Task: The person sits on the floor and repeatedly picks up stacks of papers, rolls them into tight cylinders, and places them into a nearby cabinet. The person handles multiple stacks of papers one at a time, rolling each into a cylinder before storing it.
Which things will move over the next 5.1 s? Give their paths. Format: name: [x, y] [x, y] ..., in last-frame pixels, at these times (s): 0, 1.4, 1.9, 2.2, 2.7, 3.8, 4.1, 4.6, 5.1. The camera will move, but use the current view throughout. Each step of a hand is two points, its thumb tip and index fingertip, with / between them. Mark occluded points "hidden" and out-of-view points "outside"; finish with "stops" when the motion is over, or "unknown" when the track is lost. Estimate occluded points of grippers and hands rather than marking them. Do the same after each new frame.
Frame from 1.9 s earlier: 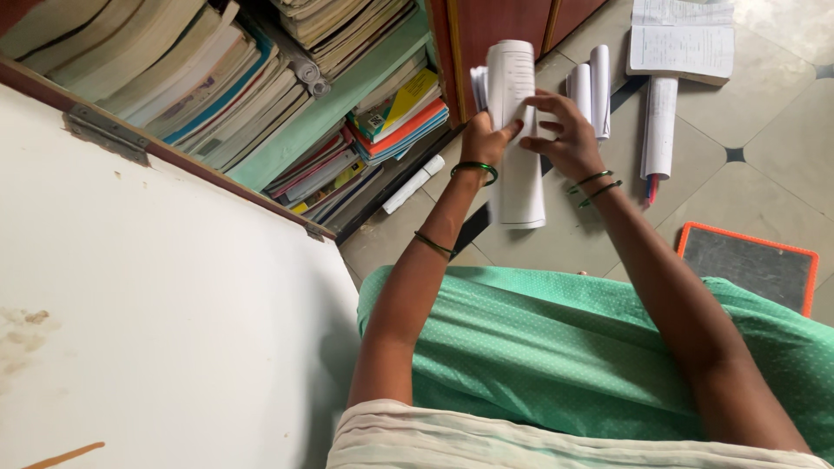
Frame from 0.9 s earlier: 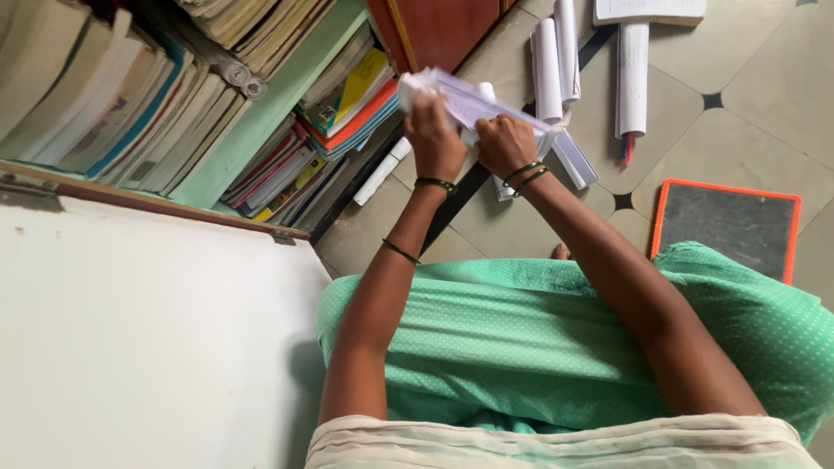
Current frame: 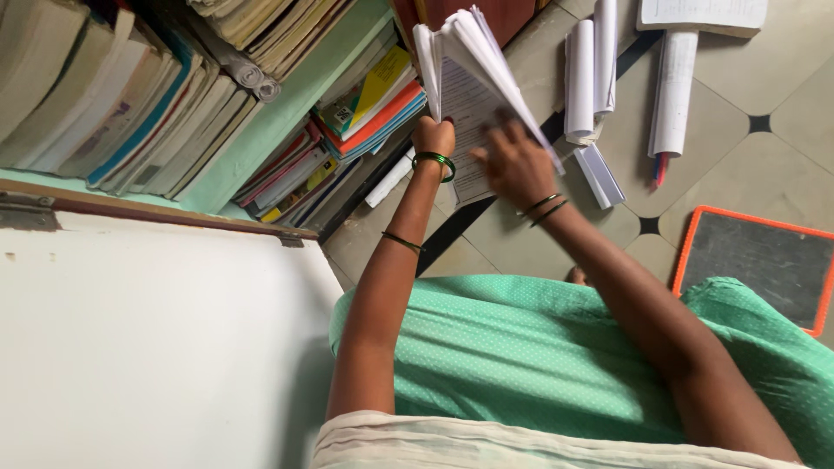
stack of curled printed papers: [480, 104] [454, 144] [486, 126] [502, 125] [485, 101] [486, 105] [483, 110] [495, 109] [499, 128]
loosely curled white paper sheets: [579, 81] [563, 85] [567, 22] [588, 28] [512, 112] [472, 107] [467, 125] [496, 107] [535, 106]
left hand: [446, 123]/[444, 124] [428, 151]/[423, 144] [454, 129]/[448, 121] [475, 130]/[469, 121] [483, 131]/[472, 132] [459, 135]/[461, 122] [456, 131]/[451, 119] [471, 137]/[470, 122] [478, 134]/[478, 126]
right hand: [476, 157]/[489, 132] [564, 131]/[561, 111] [581, 72]/[604, 41] [581, 65]/[573, 41] [489, 157]/[481, 155] [510, 149]/[516, 119] [500, 147]/[481, 117] [533, 142]/[522, 108] [545, 129]/[573, 101]

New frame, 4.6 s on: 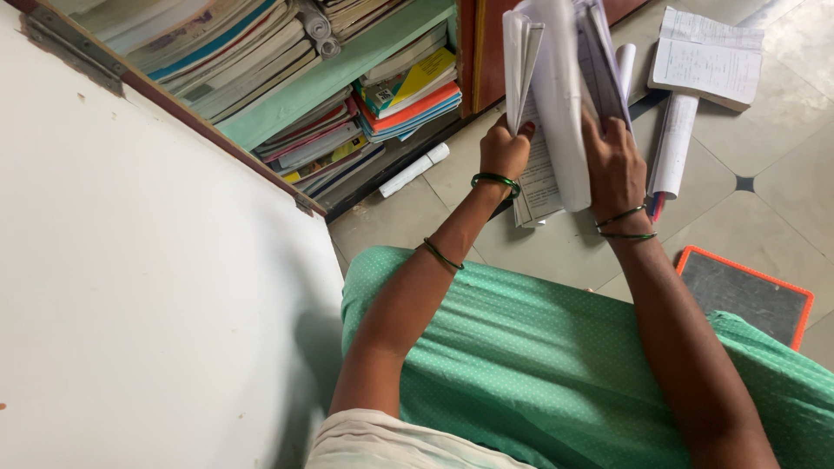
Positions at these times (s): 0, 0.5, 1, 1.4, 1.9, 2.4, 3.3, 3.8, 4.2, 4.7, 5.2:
stack of curled printed papers: [554, 111] [552, 131] [540, 131] [539, 116] [534, 120] [535, 108] [596, 146] [590, 145] stops
loosely curled white paper sheets: [562, 104] [598, 112] [582, 104] [617, 94] [657, 78] [533, 141] [610, 133] [601, 130] [599, 128] hidden hidden
left hand: [522, 135]/[521, 123] [529, 134]/[528, 128] [523, 132]/[520, 127] [503, 135]/[501, 133] [497, 136]/[492, 128] [509, 115]/[493, 107] [565, 150]/[562, 141] [558, 139]/[556, 141] [576, 143]/[557, 165] [580, 144]/[565, 158] [555, 128]/[547, 139]
right hand: [587, 148]/[587, 110] [601, 137]/[634, 115] [635, 130]/[617, 117] [612, 138]/[605, 125] [605, 137]/[632, 117] [520, 188]/[528, 174] [582, 133]/[594, 143] [575, 133]/[570, 146] [575, 154]/[570, 132] [567, 164]/[560, 141] [554, 162]/[548, 135]

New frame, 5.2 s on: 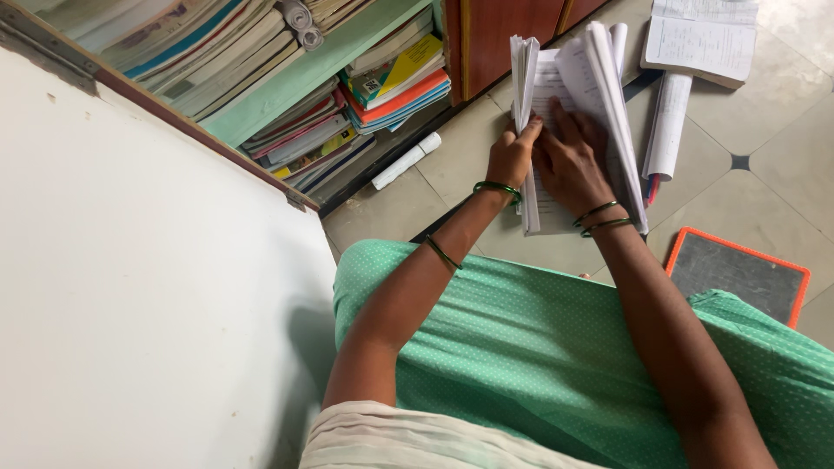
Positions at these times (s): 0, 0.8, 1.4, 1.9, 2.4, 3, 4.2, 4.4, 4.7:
stack of curled printed papers: [573, 133] [567, 137] [543, 144] [496, 151] [474, 142] [476, 154] stops
long rolled white paper: [618, 47] [618, 47] [618, 47] [618, 47] [618, 47] [595, 85] [530, 112] [526, 109] [518, 104]
rolled white paper with ruled border: [529, 121] [529, 121] [529, 121] [529, 121] [529, 121] [529, 121] [529, 121] [529, 121] [526, 142]
left hand: [538, 117]/[533, 128] [529, 123]/[524, 144] [501, 129]/[497, 143] [453, 143]/[446, 135] [452, 139]/[441, 126] [446, 147]/[443, 136] stops
right hand: [539, 150]/[532, 124] [532, 157]/[531, 127] [565, 143]/[594, 106] [520, 151]/[515, 150] [563, 136]/[578, 120] [590, 137]/[581, 121] [542, 136]/[550, 133] [533, 129]/[549, 124] [536, 134]/[546, 123]

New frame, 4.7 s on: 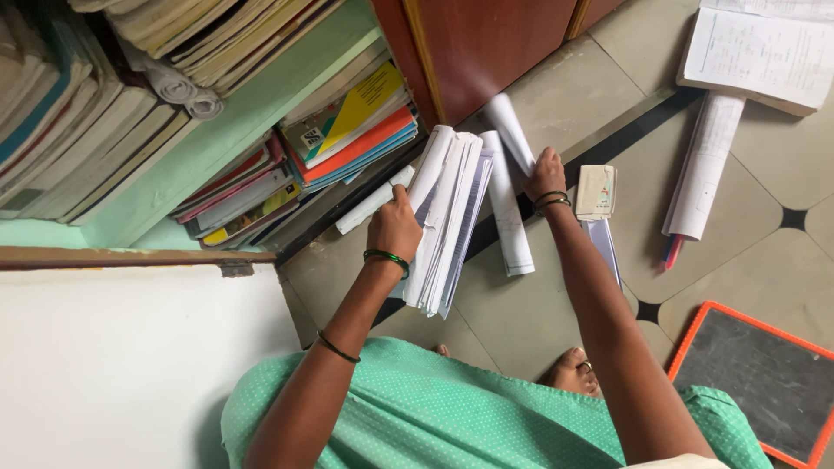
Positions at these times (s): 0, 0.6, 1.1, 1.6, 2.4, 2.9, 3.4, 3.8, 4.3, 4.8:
stack of curled printed papers: [446, 221] [450, 219] [447, 214] [487, 216] [485, 210] [516, 198] [502, 223] [513, 235] [535, 270] [529, 281]
long rolled white paper: [512, 134] [529, 206] [549, 152] [619, 172] [554, 295] [411, 359] [520, 328] [519, 328] [517, 329] [513, 342]
rolled white paper with ruled border: [506, 205] [372, 280] stops
left hand: [404, 213]/[401, 199] [409, 210]/[404, 197] [416, 206]/[400, 182] [453, 205]/[434, 181] [452, 200]/[439, 179] [458, 200]/[450, 188] [456, 209]/[459, 191] [487, 216]/[480, 202] [516, 240]/[507, 225] [524, 263]/[512, 226]
right hand: [532, 170]/[544, 157] [521, 198]/[521, 187] [559, 150]/[570, 153] [653, 159]/[646, 154] [552, 271]/[539, 232] [473, 277]/[456, 268] [539, 253]/[530, 246] [523, 256]/[510, 248] [537, 224]/[533, 221] [511, 239]/[509, 240]

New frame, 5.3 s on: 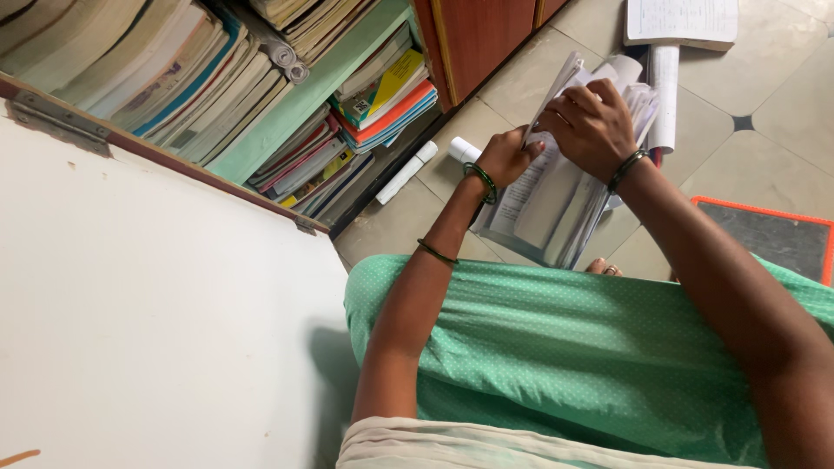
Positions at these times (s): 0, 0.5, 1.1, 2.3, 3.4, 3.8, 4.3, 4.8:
stack of curled printed papers: [563, 163] [561, 159] [537, 123] [508, 115] [438, 110] [444, 98] [471, 101] [485, 112]
left hand: [543, 143]/[536, 136] [533, 140]/[527, 135] [502, 118]/[493, 129] [475, 119]/[468, 123] [413, 99]/[393, 75] [428, 100]/[404, 77] [451, 104]/[439, 89] [469, 119]/[457, 113]
right hand: [546, 117]/[546, 121] [535, 128]/[543, 113] [565, 136]/[568, 115] [542, 115]/[547, 106] [578, 140]/[579, 140] [537, 108]/[547, 106] [478, 164]/[505, 72] [501, 144]/[478, 126]

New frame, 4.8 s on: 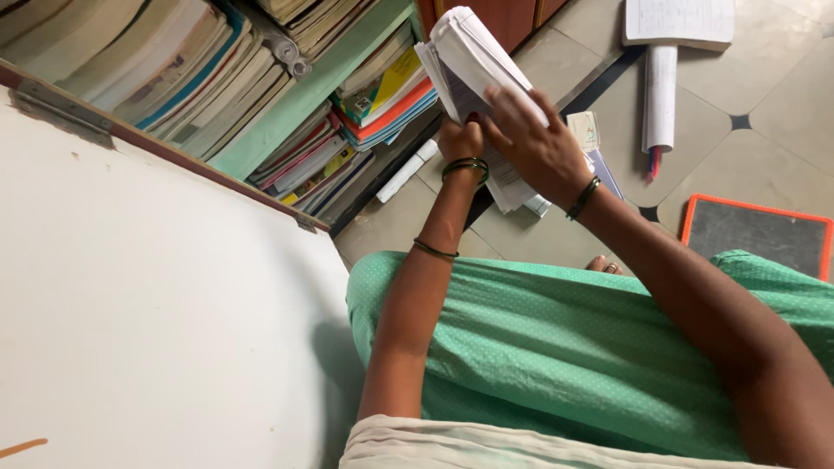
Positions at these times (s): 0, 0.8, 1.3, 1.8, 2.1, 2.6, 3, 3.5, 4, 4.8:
stack of curled printed papers: [489, 107] [520, 111] [518, 103] [526, 94] [526, 95] [533, 101] [568, 92] [585, 80] [571, 103] [548, 111]
left hand: [472, 115]/[460, 108] [489, 127]/[481, 127] [489, 122]/[481, 115] [501, 123]/[490, 117] [490, 125]/[487, 121] [498, 132]/[493, 124] [525, 117]/[526, 129] [547, 127]/[554, 104] [543, 129]/[538, 132] [531, 135]/[530, 143]
right hand: [506, 139]/[483, 121] [536, 153]/[540, 113] [523, 178]/[520, 154] [524, 146]/[529, 148] [532, 140]/[535, 139] [535, 140]/[539, 137] [562, 129]/[563, 136] [578, 124]/[580, 127] [570, 144]/[570, 147] [557, 139]/[557, 140]

